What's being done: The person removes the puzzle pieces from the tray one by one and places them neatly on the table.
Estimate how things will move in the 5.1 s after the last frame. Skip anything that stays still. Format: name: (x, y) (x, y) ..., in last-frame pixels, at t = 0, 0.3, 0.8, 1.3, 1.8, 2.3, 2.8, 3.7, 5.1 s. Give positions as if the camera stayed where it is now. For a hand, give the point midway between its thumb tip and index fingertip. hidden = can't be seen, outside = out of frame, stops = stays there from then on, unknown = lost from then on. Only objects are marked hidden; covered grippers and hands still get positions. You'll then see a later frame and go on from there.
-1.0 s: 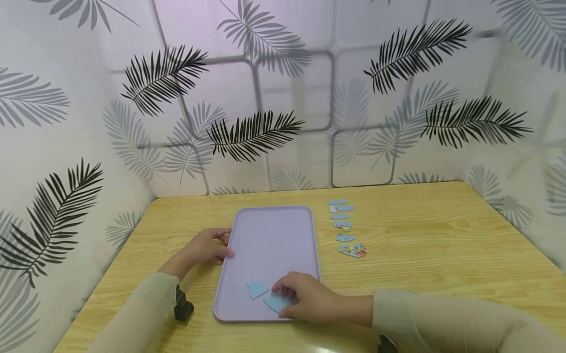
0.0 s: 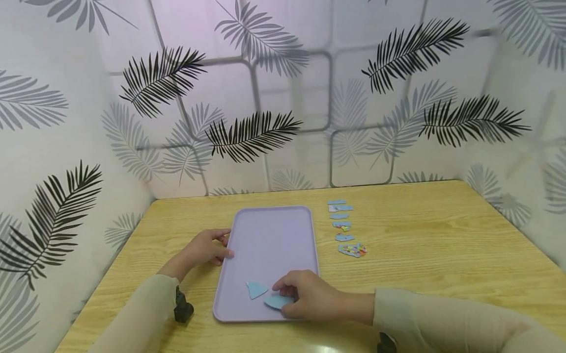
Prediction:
light blue curved puzzle piece: (278, 301) (280, 299) (284, 294) (296, 287) (315, 279) (337, 274) (352, 269) (356, 265) (355, 265)
right hand: (281, 291) (283, 289) (287, 288) (296, 280) (314, 273) (333, 267) (346, 261) stops

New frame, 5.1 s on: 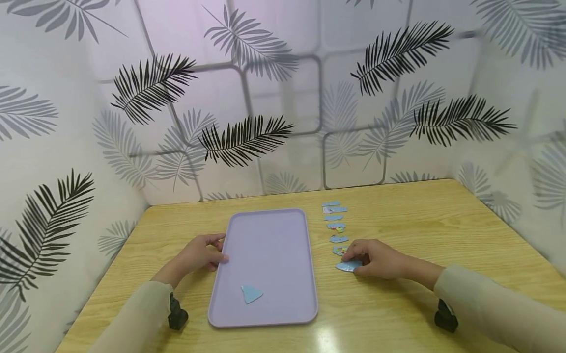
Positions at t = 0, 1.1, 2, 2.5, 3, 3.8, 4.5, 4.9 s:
right hand: (344, 260) (341, 258) (310, 258) (280, 269) (262, 278) (251, 286) stops

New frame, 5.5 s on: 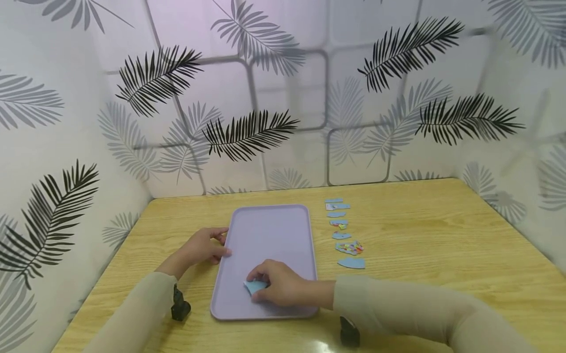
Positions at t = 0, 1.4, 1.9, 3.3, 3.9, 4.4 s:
light blue triangular puzzle piece: (255, 286) (296, 271) (324, 268) (357, 279) stops
right hand: (255, 281) (292, 265) (318, 262) (349, 272) stops

